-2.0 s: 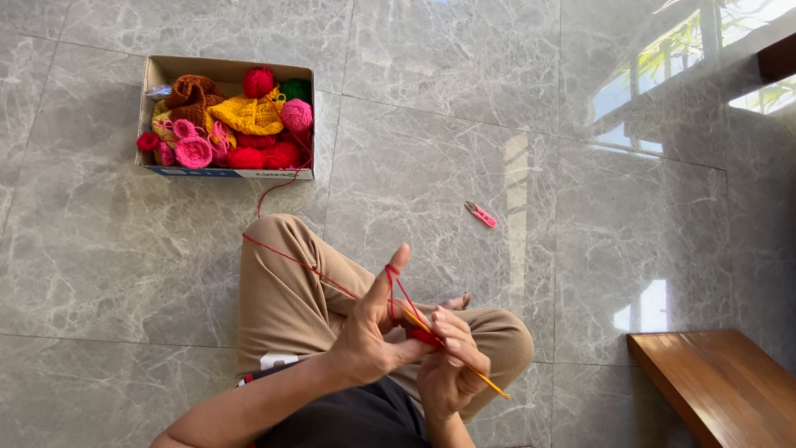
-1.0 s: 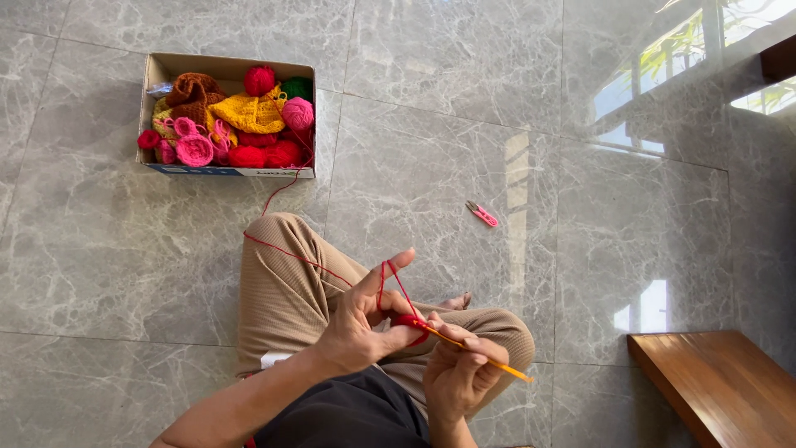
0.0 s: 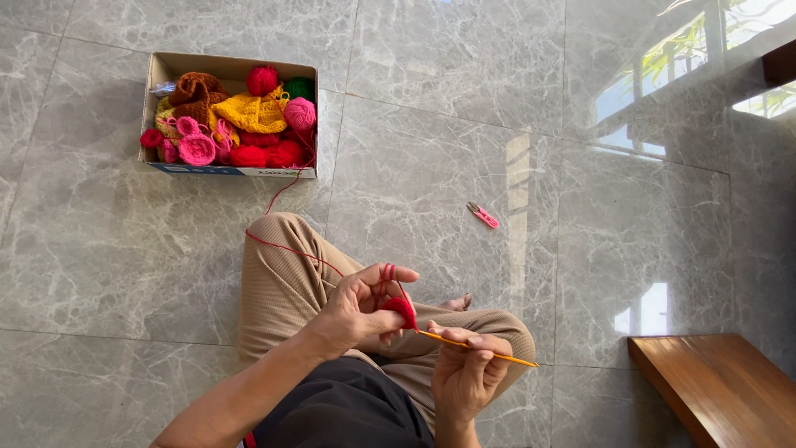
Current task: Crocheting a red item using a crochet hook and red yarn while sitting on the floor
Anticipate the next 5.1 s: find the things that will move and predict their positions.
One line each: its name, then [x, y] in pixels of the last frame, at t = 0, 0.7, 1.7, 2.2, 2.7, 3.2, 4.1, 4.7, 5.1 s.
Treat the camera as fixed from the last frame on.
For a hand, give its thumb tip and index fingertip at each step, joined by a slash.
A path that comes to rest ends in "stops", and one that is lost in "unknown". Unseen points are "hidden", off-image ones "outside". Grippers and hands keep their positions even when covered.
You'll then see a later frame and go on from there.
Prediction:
orange crochet hook: [475, 347] [457, 345] [488, 362] [484, 394] [448, 371] [488, 377] [453, 353] [479, 360] [491, 359]
small red crochet piece: [399, 312] [424, 336] [419, 347] [424, 338] [432, 349] [421, 342] [424, 334] [419, 338] [411, 333]
left hand: [400, 322]/[414, 278] [422, 349]/[423, 279] [418, 353]/[425, 330] [429, 348]/[423, 307] [433, 358]/[420, 286] [421, 349]/[427, 287] [434, 347]/[424, 284] [413, 342]/[424, 270] [405, 339]/[421, 277]
right hand: [489, 360]/[473, 344] [465, 354]/[459, 343] [495, 372]/[480, 353] [479, 399]/[475, 377] [441, 376]/[447, 369] [494, 386]/[481, 366] [441, 343]/[444, 340] [488, 373]/[482, 358] [499, 369]/[489, 353]

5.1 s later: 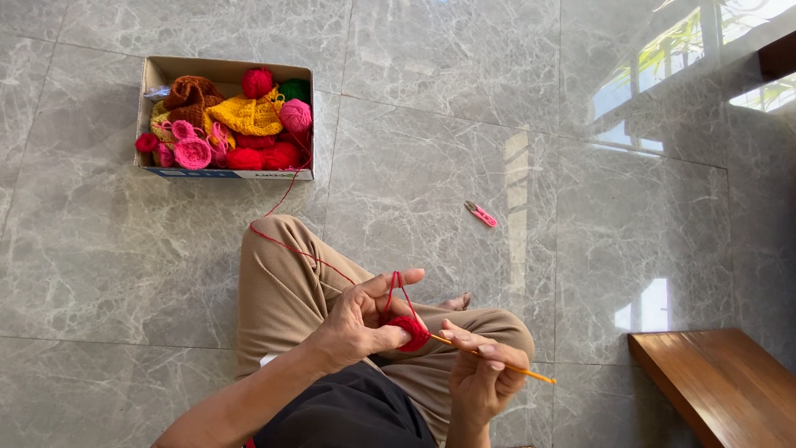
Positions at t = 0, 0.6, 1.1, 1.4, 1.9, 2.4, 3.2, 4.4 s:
orange crochet hook: [490, 357] [450, 355] [496, 367] [490, 367] [484, 368] [474, 369] [456, 369] [462, 370]
left hand: [403, 339]/[419, 276] [412, 343]/[408, 257] [393, 328]/[414, 269] [408, 325]/[417, 276] [412, 326]/[426, 307] [417, 328]/[427, 306] [418, 330]/[420, 302] [416, 331]/[419, 307]
right hand: [499, 367]/[488, 351] [443, 360]/[441, 353] [503, 377]/[494, 360] [497, 376]/[491, 361] [485, 373]/[481, 359] [470, 365]/[471, 360] [453, 367]/[450, 358] [463, 378]/[459, 366]

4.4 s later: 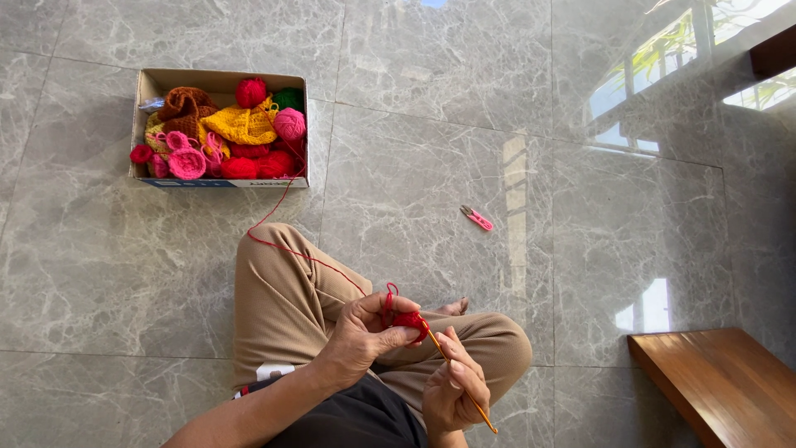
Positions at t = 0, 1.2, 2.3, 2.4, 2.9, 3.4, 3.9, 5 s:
orange crochet hook: [458, 375] [444, 357] [456, 374] [454, 374] [441, 366] [449, 384] [461, 374] [447, 369]
small red crochet piece: [408, 326] [416, 349] [434, 395] [429, 390] [420, 387] [419, 373] [440, 395] [415, 367]
left hand: [412, 336]/[415, 313] [419, 363]/[414, 285] [382, 372]/[390, 265] [386, 347]/[390, 263] [390, 320]/[398, 262] [410, 390]/[384, 261] [358, 324]/[349, 325] [419, 373]/[380, 269]
right hand: [459, 382]/[455, 371] [440, 361]/[437, 356] [473, 382]/[457, 371] [470, 381]/[455, 368] [461, 371]/[445, 361] [447, 385]/[445, 376] [480, 377]/[462, 370] [450, 374]/[443, 362]

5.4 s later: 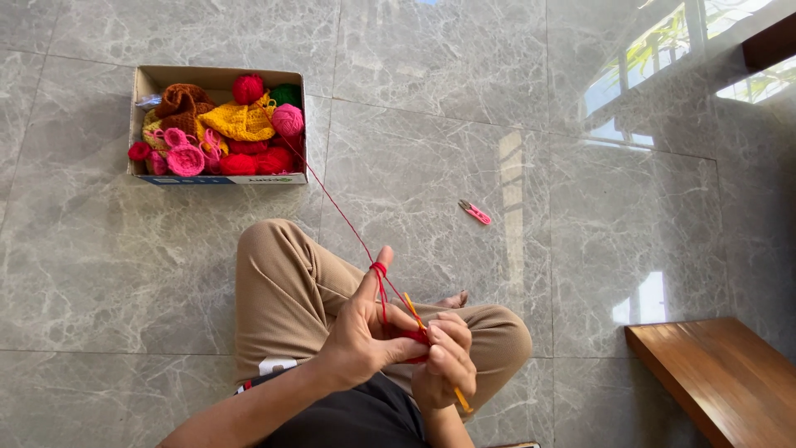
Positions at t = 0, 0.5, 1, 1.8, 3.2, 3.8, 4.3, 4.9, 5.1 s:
orange crochet hook: [437, 352] [466, 367] [474, 374] [460, 358] [484, 368] [488, 375] [459, 395] [461, 389] [445, 377]
small red crochet piece: [417, 346] [406, 342] [395, 339] [412, 335] [411, 344] [422, 354] [424, 339] [429, 344] [431, 353]
left hand: [419, 348]/[384, 252] [406, 346]/[402, 250] [395, 342]/[415, 272] [418, 351]/[426, 296] [414, 348]/[416, 338] [419, 361]/[413, 351] [426, 351]/[426, 327] [431, 358]/[428, 299] [434, 368]/[429, 298]
right hand: [435, 362]/[432, 354] [474, 379]/[465, 361] [482, 388]/[472, 369] [467, 367]/[457, 352] [497, 377]/[479, 358] [499, 385]/[483, 366] [462, 410]/[465, 396] [466, 405]/[462, 386] [439, 382]/[446, 379]

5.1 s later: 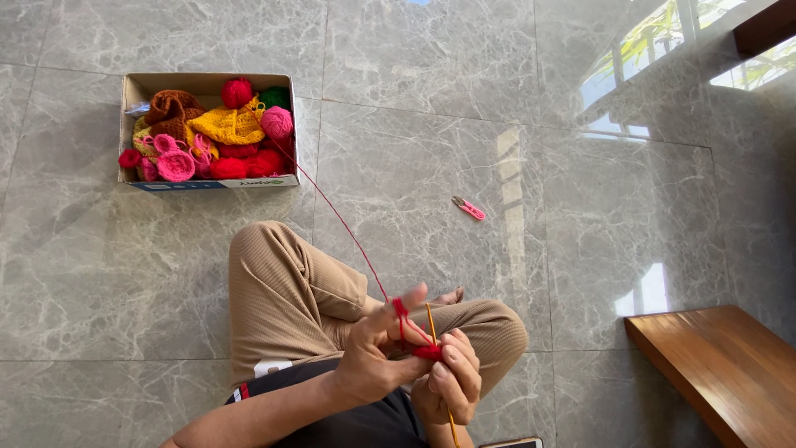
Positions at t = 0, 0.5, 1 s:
left hand: [430, 367]/[423, 297] [389, 337]/[358, 338] [420, 356]/[432, 298]

